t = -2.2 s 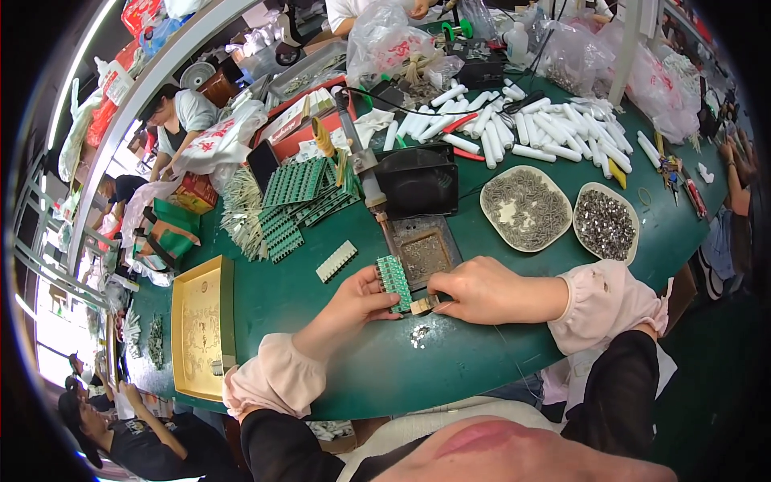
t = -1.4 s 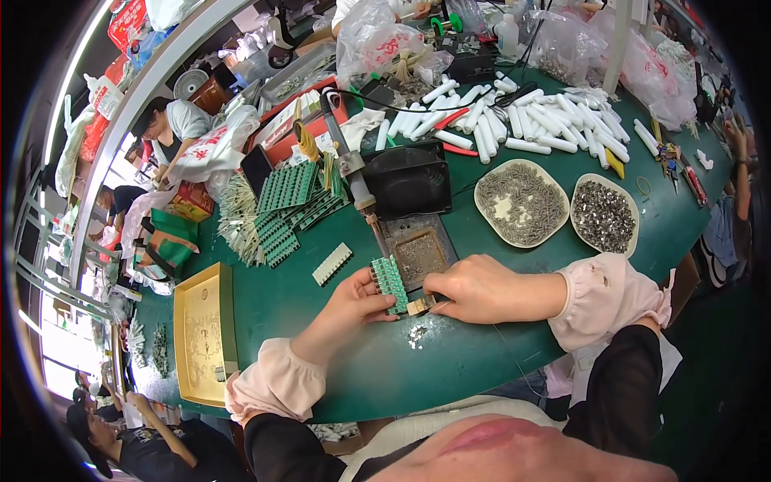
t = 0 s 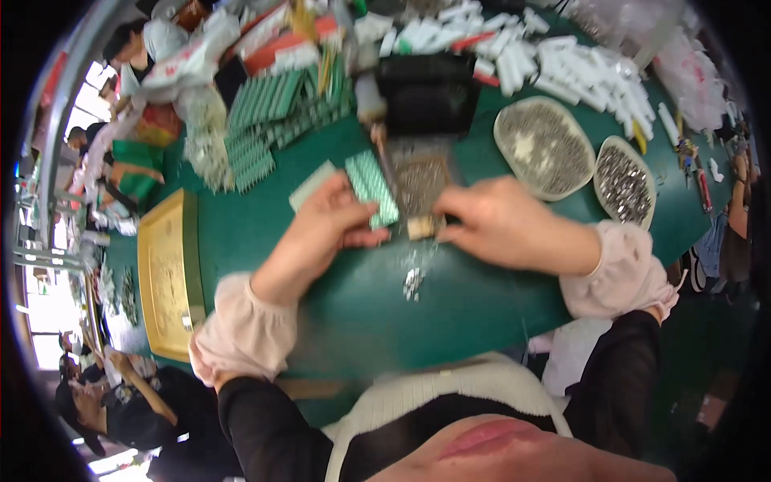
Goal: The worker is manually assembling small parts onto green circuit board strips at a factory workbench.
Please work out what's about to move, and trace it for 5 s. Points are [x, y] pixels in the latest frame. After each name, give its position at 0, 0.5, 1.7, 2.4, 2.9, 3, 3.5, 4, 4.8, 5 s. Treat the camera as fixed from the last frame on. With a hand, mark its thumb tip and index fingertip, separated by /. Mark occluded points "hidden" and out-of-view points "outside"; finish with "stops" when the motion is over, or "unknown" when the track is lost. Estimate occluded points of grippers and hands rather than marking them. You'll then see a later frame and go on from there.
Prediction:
green circuit board strip: [372, 188] [392, 192] [391, 171] [396, 177] [400, 183] [402, 182] [398, 190] [390, 191] [375, 195] [382, 205]
small tan metal clip: [423, 227] [431, 217] [421, 182] [414, 180] [417, 179] [417, 177] [415, 193] [413, 204] [399, 214] [405, 235]
thin solder wire: hidden [460, 233] [431, 189] [429, 182] [427, 182] [428, 180] [447, 236] [432, 266] [439, 270] [440, 255]
left hand: [377, 206]/[379, 180] [395, 212]/[397, 196] [388, 184]/[384, 159] [382, 182]/[377, 155] [385, 182]/[376, 152] [385, 183]/[378, 151] [386, 194]/[382, 168] [389, 205]/[385, 175] [377, 209]/[379, 178] [382, 233]/[388, 206]
right hand: [447, 235]/[447, 214] [444, 227]/[435, 206] [451, 194]/[453, 193] [446, 193]/[447, 190] [438, 192]/[447, 192] [438, 192]/[448, 191] [458, 255]/[454, 243] [444, 275]/[437, 263] [454, 268]/[443, 260] [452, 260]/[441, 250]

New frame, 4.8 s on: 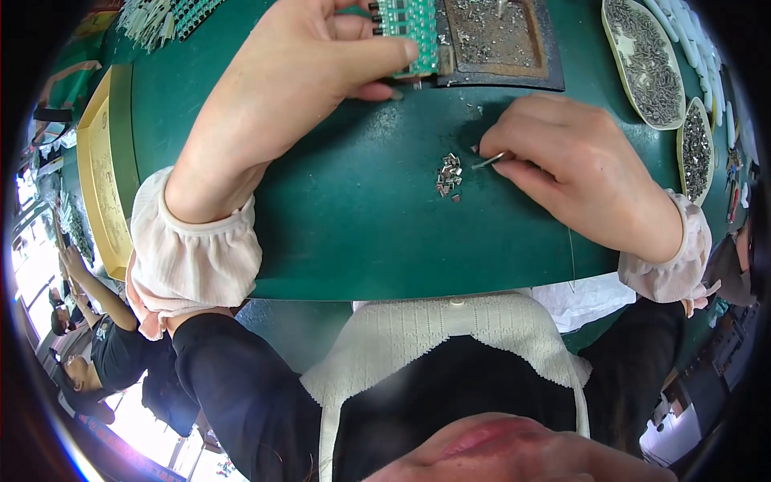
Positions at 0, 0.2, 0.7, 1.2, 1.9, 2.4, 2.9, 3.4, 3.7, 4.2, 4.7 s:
green circuit board strip: [407, 22] [417, 41] [453, 34] [462, 48] [464, 47] [465, 58] [467, 50] [467, 51] [465, 51] [461, 43] [472, 42]
small tan metal clip: [446, 60] [450, 95] [489, 87] [497, 109] [500, 105] [515, 113] [508, 110] [509, 115] [509, 113] [516, 99] [518, 94]
thin solder wire: [490, 160] [496, 138] [509, 135] [529, 122] [533, 126] [553, 91] [559, 97] [561, 79] [552, 78] [549, 77] [571, 117]
left hand: [411, 44]/[416, 1] [414, 85]/[422, 46] [454, 75]/[458, 36] [470, 97]/[479, 55] [464, 95]/[478, 52] [467, 96]/[481, 62] [467, 89]/[482, 58] [464, 85]/[482, 55] [464, 84]/[481, 53] [453, 78]/[467, 50] [465, 94]/[478, 41]
right hand: [512, 163]/[503, 149] [511, 151]/[503, 132] [519, 137]/[518, 122] [522, 128]/[521, 114] [525, 117]/[517, 99] [523, 134]/[519, 103] [530, 122]/[525, 102] [526, 113]/[522, 98] [531, 115]/[520, 101] [535, 114]/[519, 80] [527, 111]/[516, 71]

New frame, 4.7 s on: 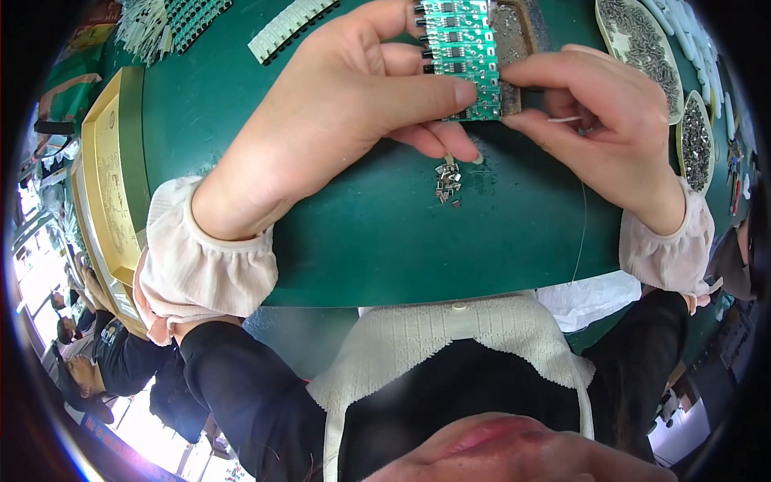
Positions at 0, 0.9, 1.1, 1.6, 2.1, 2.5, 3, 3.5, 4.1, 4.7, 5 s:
green circuit board strip: [463, 49] [482, 28] [481, 28] [482, 32] [465, 35] [451, 29] [459, 55] [463, 55] [459, 52] [467, 66] [459, 51]
small tan metal clip: [511, 99] [513, 25] [512, 24] [513, 31] [496, 48] [475, 24] [498, 102] [504, 96] [510, 96] [513, 105] [501, 84]
thin solder wire: [564, 119] [518, 27] [515, 27] [529, 21] [524, 90] [472, 159] [546, 106] [549, 97] [547, 79] [549, 105] [523, 86]
left hand: [457, 102]/[469, 47] [468, 20]/outside [464, 15]/outside [464, 21]/outside [459, 43]/outside [426, 22]/outside [456, 95]/[466, 44] [446, 93]/[458, 56] [458, 73]/[476, 44] [460, 106]/[470, 45] [459, 85]/[457, 34]
right hand: [521, 115]/[507, 76] [569, 44]/[591, 39] [551, 40]/[573, 31] [548, 34]/[563, 34] [523, 145]/[522, 128] [484, 161]/[481, 146] [530, 123]/[519, 109] [533, 119]/[522, 97] [529, 113]/[517, 78] [525, 133]/[520, 80] [520, 103]/[532, 64]

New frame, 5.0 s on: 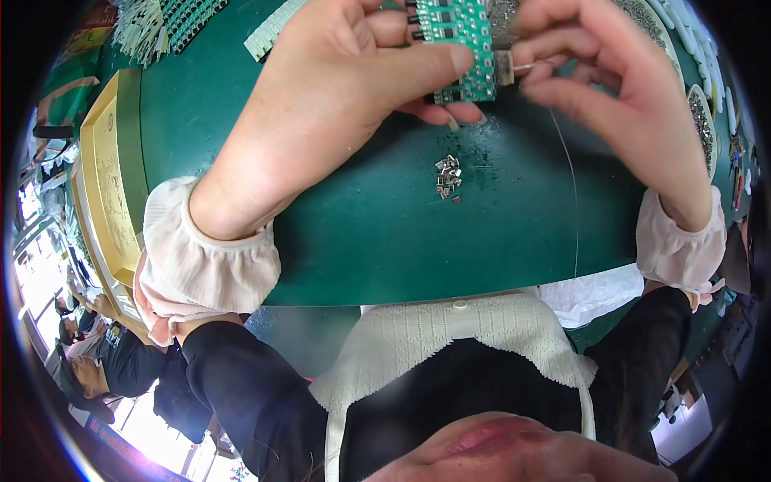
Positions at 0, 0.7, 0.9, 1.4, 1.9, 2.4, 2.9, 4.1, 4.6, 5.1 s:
green circuit board strip: [459, 33] [486, 21] [488, 23] [497, 36] [468, 22] [465, 18] [444, 16] [458, 40] [468, 52] [472, 21]
small tan metal clip: [505, 66] [517, 10] [519, 12] [531, 27] [497, 17] [491, 10] [479, 32] [512, 78] [517, 72] [508, 20]
thin solder wire: [528, 66] [517, 4] [518, 6] [538, 15] [513, 84] [492, 137] [495, 135] [557, 51] [566, 55] [526, 21]
left hand: [460, 67]/[457, 17] outside outside [489, 2]/outside [457, 3]/outside outside [448, 16]/outside [439, 48]/[452, 15] [455, 82]/[461, 21] [464, 14]/outside
right hand: [525, 84]/[536, 44] [539, 33]/[567, 30] [538, 35]/[564, 26] [552, 32]/[574, 29] [523, 135]/[528, 121] [508, 153]/[498, 133] [508, 153]/[501, 131] [534, 100]/[516, 54] [521, 73]/[529, 29] [528, 45]/[541, 29]

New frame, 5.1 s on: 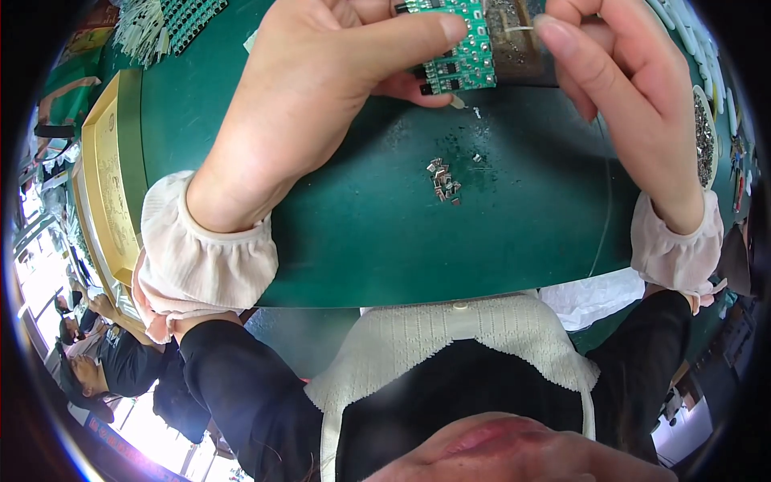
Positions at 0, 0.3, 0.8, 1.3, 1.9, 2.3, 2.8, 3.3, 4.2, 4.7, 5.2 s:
green circuit board strip: [465, 30] [474, 28] [474, 31] [473, 31] outside [416, 56] [432, 63] [428, 49] [445, 54] [440, 19] [439, 7]
small tan metal clip: [501, 29] [505, 17] [507, 18] [507, 23] [475, 15] [460, 66] [470, 66] [481, 67] [493, 68] [494, 25] [495, 12]
thin solder wire: [519, 29] [510, 11] [506, 9] [523, 22] [479, 145] [551, 188] [571, 197] [566, 153] [544, 70] [505, 12] [489, 19]
left hand: [457, 24]/outside [449, 5]/outside outside [454, 12]/outside [425, 17]/outside [430, 69]/[425, 25] [437, 70]/[445, 37] [430, 63]/[443, 29] [458, 63]/[446, 25] [457, 30]/outside [457, 15]/outside
right hand: [521, 53]/[534, 37] [534, 35]/[551, 32] [521, 35]/[540, 30] [528, 61]/[548, 49] [488, 157]/[492, 137] [493, 120]/[491, 105] [494, 90]/[497, 72] [495, 94]/[488, 45] [510, 80]/[500, 44] [525, 27]/[532, 35] [519, 34]/[529, 30]

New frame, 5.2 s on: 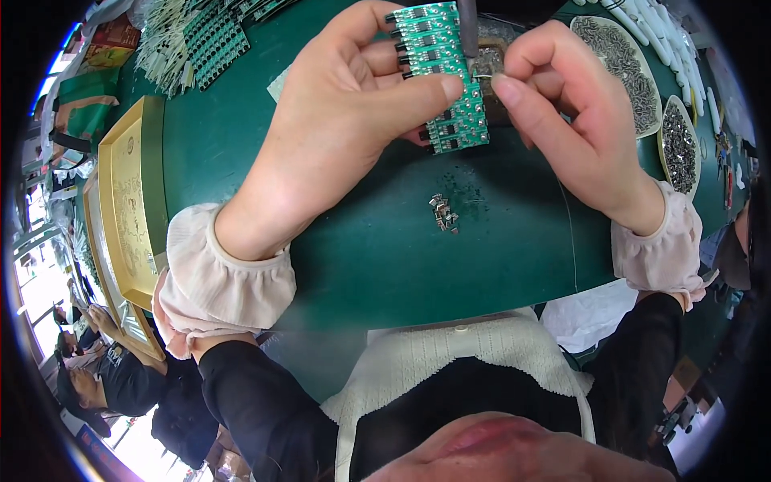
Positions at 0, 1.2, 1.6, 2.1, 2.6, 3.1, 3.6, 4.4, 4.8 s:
green circuit board strip: [443, 72] [451, 77] [452, 82] [438, 85] [436, 88] [431, 94] [438, 108] [460, 134] [454, 132]
small tan metal clip: [485, 75] [491, 72] [489, 82] [474, 84] [471, 94] [466, 101] [470, 117] [493, 133] [496, 128]
thin solder wire: [482, 76] [504, 59] [488, 178] [491, 167] [493, 162] [511, 150] [499, 174] [556, 212] [541, 106]
left hand: [457, 78]/[465, 11] [459, 82]/[436, 24] [454, 97]/[435, 42] [435, 92]/[424, 48] [436, 102]/[425, 60] [424, 88]/[420, 72] [419, 133]/[435, 99] [444, 116]/[449, 93] [443, 130]/[449, 97]
right hand: [505, 88]/[514, 83] [507, 89]/[521, 84] [497, 215]/[491, 185] [492, 178]/[487, 167] [500, 167]/[495, 157] [515, 164]/[505, 152] [502, 175]/[495, 167] [507, 130]/[503, 116] [503, 147]/[496, 105]

